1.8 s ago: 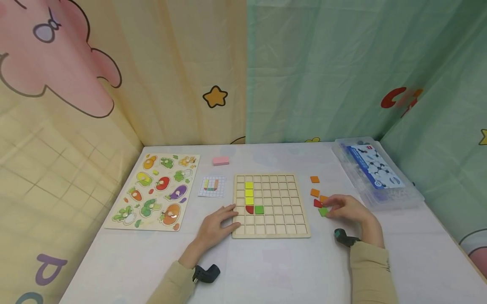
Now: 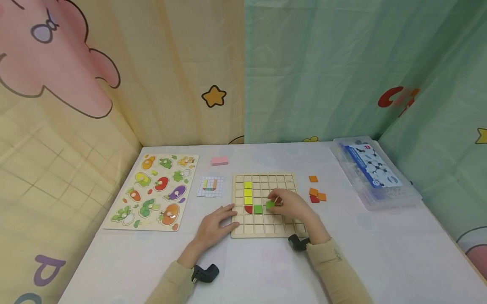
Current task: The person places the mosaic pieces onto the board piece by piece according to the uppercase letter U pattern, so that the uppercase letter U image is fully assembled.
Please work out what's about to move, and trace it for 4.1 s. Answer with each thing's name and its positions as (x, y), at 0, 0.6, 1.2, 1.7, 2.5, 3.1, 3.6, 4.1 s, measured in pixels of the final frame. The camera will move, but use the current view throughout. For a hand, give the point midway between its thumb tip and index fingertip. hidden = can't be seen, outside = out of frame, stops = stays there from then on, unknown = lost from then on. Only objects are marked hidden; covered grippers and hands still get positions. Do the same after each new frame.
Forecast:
right hand: (268, 206) (266, 210) (268, 208) (300, 192) (312, 196) (311, 198) stops

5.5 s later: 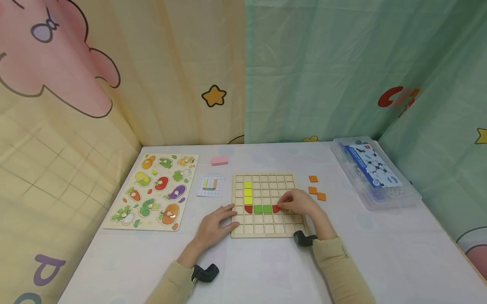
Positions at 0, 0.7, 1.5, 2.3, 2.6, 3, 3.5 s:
right hand: (278, 205) (280, 205) (317, 193) (322, 196) stops

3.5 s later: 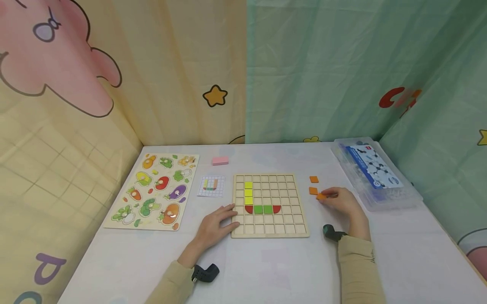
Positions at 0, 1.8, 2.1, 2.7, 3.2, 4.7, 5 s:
orange square tile: (321, 197) (277, 202) stops
right hand: (320, 198) (276, 203) (276, 202) (277, 201) (277, 201) (312, 187) (312, 188)

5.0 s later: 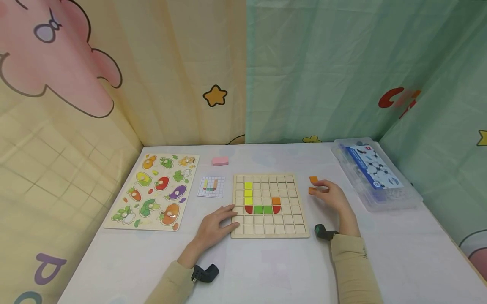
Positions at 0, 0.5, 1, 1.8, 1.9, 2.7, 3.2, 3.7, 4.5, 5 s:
orange square tile: (312, 191) (312, 191) (311, 192) (294, 192) (289, 190) (276, 193) stops
right hand: (312, 189) (313, 191) (312, 192) (293, 191) (289, 191) (274, 192) (274, 192) (276, 190) (307, 171) (312, 176)

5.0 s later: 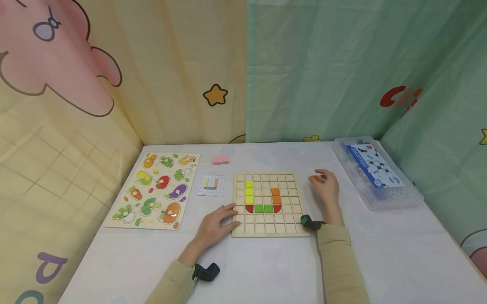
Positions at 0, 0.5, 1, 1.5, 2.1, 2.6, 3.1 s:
orange square tile: (314, 178) (314, 178) (315, 178) (315, 179) (309, 175) (282, 173) (274, 183)
right hand: (313, 175) (314, 177) (314, 178) (314, 178) (311, 174) (283, 172) (273, 181)

